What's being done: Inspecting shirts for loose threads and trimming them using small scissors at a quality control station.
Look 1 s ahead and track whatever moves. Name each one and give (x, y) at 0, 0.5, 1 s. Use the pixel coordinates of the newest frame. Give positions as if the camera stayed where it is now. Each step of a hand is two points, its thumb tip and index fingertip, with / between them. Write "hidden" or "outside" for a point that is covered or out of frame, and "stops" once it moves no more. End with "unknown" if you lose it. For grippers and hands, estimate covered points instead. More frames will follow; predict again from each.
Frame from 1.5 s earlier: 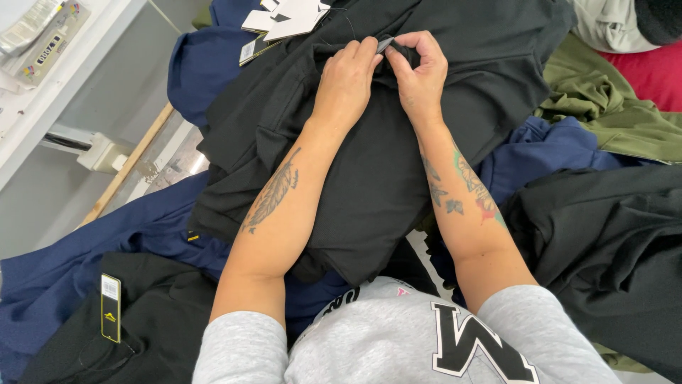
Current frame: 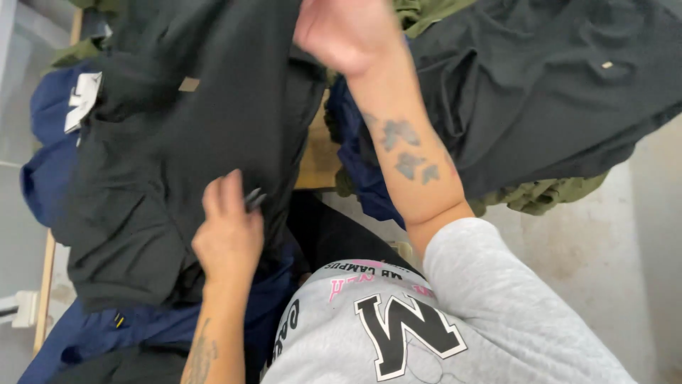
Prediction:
black T-shirt: (224, 107) (307, 147) (389, 34)
left hand: (252, 212)/(234, 178) (354, 161)/(339, 153) (373, 142)/(365, 147)

